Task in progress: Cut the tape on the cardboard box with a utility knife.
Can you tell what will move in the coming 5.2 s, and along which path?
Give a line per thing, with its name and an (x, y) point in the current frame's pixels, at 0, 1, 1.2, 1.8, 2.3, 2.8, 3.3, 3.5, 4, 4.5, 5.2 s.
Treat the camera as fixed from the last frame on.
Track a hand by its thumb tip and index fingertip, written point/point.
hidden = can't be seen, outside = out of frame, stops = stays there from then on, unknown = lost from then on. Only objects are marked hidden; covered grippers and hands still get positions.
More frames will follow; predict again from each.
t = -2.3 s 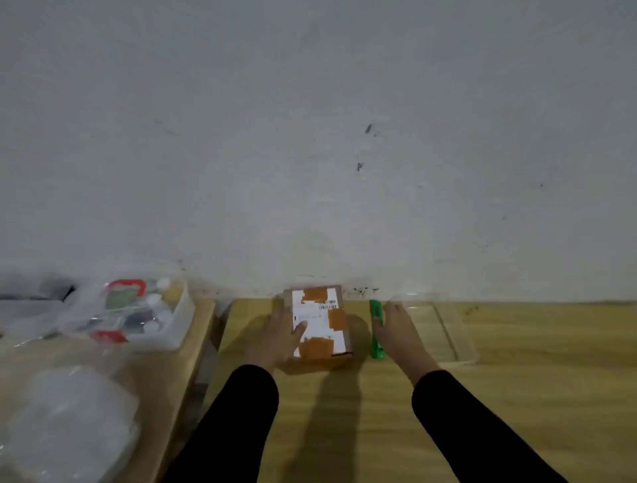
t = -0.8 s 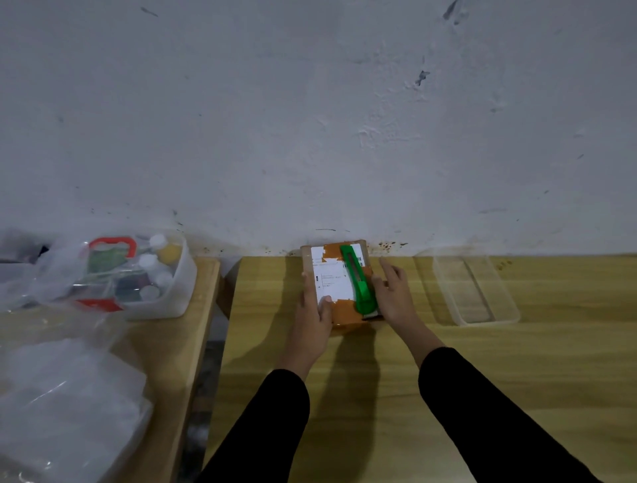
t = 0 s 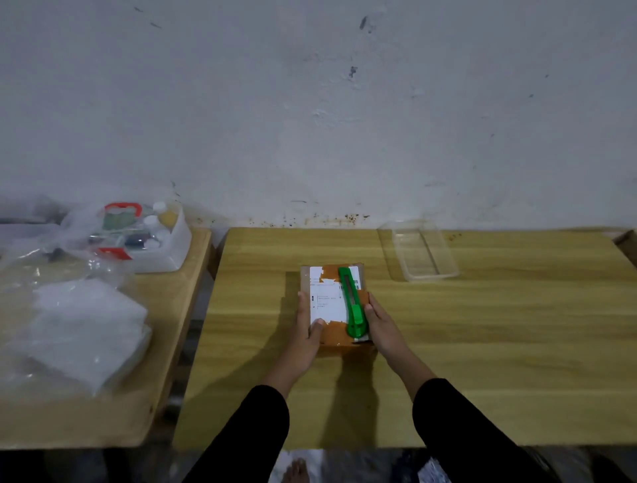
cardboard box with white label and orange tape: (335, 307) (327, 333) (324, 335) (309, 324) (310, 323) (312, 325) (318, 332) (319, 334) (319, 336) (319, 335) (333, 340)
green utility knife: (352, 302) (373, 316) (375, 308) (362, 299) (363, 298) (376, 315) (385, 332) (385, 336) (389, 351) (389, 357) (424, 363)
left hand: (324, 317)/(302, 288) (291, 331)/(289, 309) (287, 333)/(272, 314) (283, 320)/(266, 298) (287, 319)/(267, 299) (289, 321)/(271, 301) (291, 325)/(276, 303) (292, 329)/(276, 306) (291, 329)/(274, 307) (291, 329)/(275, 307) (310, 346)/(283, 326)
right hand: (365, 302)/(364, 290) (377, 333)/(376, 301) (382, 323)/(381, 296) (369, 306)/(363, 289) (370, 305)/(363, 290) (387, 321)/(376, 310) (396, 340)/(383, 338) (397, 345)/(385, 340) (400, 361)/(388, 347) (400, 368)/(393, 349) (436, 379)/(431, 352)

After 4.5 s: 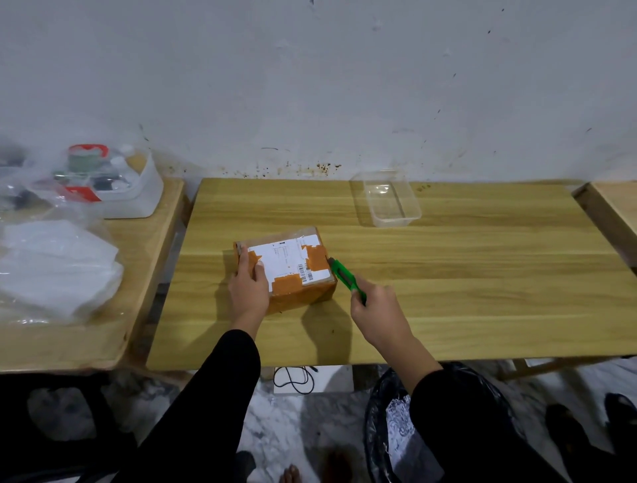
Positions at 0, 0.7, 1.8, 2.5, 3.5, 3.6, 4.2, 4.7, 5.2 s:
cardboard box with white label and orange tape: (286, 267) (297, 269) (321, 256) stops
green utility knife: (348, 280) (379, 282) (367, 257) (360, 255) (364, 248) (362, 248) (362, 257) (378, 283) (385, 257)
left hand: (258, 260)/(243, 241) (275, 273)/(250, 257) (317, 263)/(291, 241) (316, 260)/(289, 239) (316, 262)/(289, 240) (316, 261)/(289, 241) (314, 261)/(288, 241) (315, 262)/(288, 243) (323, 238)/(309, 213)
right hand: (357, 288)/(353, 275) (388, 294)/(386, 273) (372, 265)/(375, 245) (369, 267)/(368, 248) (372, 255)/(369, 246) (371, 255)/(367, 246) (374, 264)/(369, 265) (389, 290)/(382, 274) (393, 264)/(393, 245)

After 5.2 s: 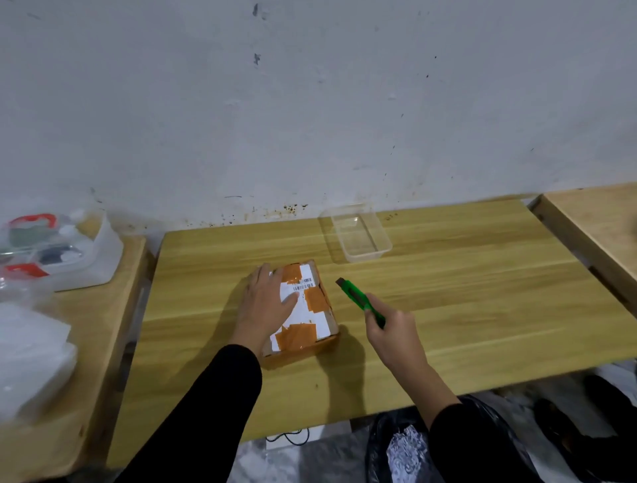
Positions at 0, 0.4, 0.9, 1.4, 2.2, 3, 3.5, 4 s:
cardboard box with white label and orange tape: (297, 311) (296, 306) (299, 307) (297, 307) (298, 307) (296, 306) (296, 310) (283, 312)
green utility knife: (360, 301) (355, 285) (353, 291) (345, 299) (351, 321) (366, 340) (367, 316) (357, 313)
left hand: (296, 287)/(278, 262) (297, 274)/(282, 251) (277, 311)/(250, 289) (278, 310)/(260, 289) (277, 310)/(259, 290) (274, 311)/(256, 291) (270, 329)/(253, 306) (244, 315)/(232, 299)
right hand: (369, 309)/(367, 287) (364, 294)/(363, 276) (362, 299)/(361, 279) (361, 307)/(355, 302) (363, 335)/(363, 315) (375, 360)/(377, 332) (372, 320)/(378, 306) (364, 333)/(367, 305)

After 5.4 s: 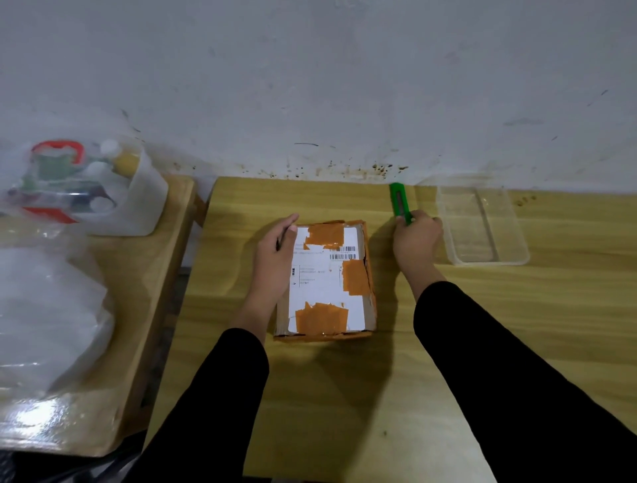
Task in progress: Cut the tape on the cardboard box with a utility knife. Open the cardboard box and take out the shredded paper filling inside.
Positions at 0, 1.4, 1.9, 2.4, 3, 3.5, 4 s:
cardboard box with white label and orange tape: (324, 281) (364, 332) (361, 338) (366, 308) (369, 313) stops
green utility knife: (400, 204) (410, 223) stops
bunch of white shredded paper: hidden hidden (364, 349) (364, 349) (364, 349) (373, 328) (367, 331)
left hand: (294, 227)/(298, 214) (302, 337)/(296, 308) (298, 337)/(302, 313) (301, 340)/(297, 309) (317, 331)/(297, 297) (368, 362)/(352, 276) (357, 352)/(349, 299)
right hand: (405, 215)/(413, 214) (421, 372)/(425, 357) (407, 348)/(404, 338) (400, 211)/(422, 170) (412, 278)/(426, 243) (391, 348)/(368, 285) (378, 346)/(360, 290)

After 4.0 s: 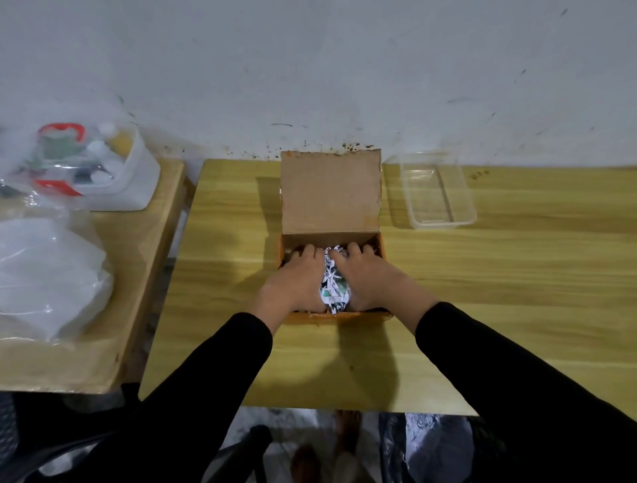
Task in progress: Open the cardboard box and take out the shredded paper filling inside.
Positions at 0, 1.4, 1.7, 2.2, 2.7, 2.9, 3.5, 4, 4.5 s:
bunch of white shredded paper: (334, 280) (366, 250) (490, 269) (517, 310) (516, 311) (518, 310) (531, 307) stops
left hand: (328, 301)/(322, 258) (365, 274)/(357, 223) (497, 300)/(500, 240) (525, 341)/(536, 271) (516, 330)/(537, 278) (518, 319)/(541, 280) (372, 232)/(361, 220) (278, 254)/(276, 239) (278, 254)/(280, 236)
right hand: (346, 295)/(330, 249) (370, 275)/(370, 218) (499, 298)/(505, 237) (525, 344)/(543, 280) (552, 346)/(557, 295) (575, 346)/(565, 301) (426, 290)/(417, 271) (368, 298)/(355, 300) (347, 295)/(343, 295)

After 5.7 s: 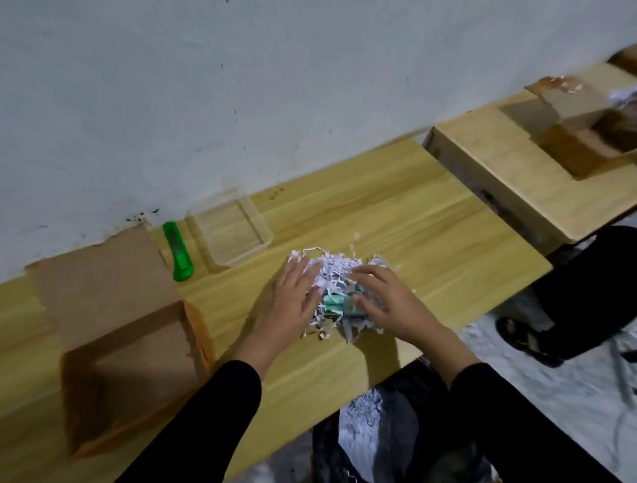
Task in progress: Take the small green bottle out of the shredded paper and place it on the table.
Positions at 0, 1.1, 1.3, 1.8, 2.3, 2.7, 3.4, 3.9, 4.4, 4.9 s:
small green bottle pack: (343, 304) (343, 304) (343, 304) (343, 304) (345, 300) (350, 293) (312, 207) (294, 209) (298, 216) (298, 216)
left hand: (320, 284)/(319, 258) (291, 277)/(290, 259) (335, 286)/(326, 253) (318, 316)/(297, 269) (321, 315)/(297, 272) (321, 312)/(297, 272) (319, 307)/(300, 276) (316, 305)/(298, 272) (316, 307)/(300, 270) (314, 311)/(296, 273)
right hand: (353, 292)/(346, 273) (373, 264)/(368, 250) (339, 279)/(341, 246) (379, 312)/(385, 266) (345, 316)/(340, 281) (348, 308)/(347, 277) (308, 219)/(316, 202) (293, 213)/(300, 194) (353, 266)/(345, 260) (399, 259)/(393, 246)

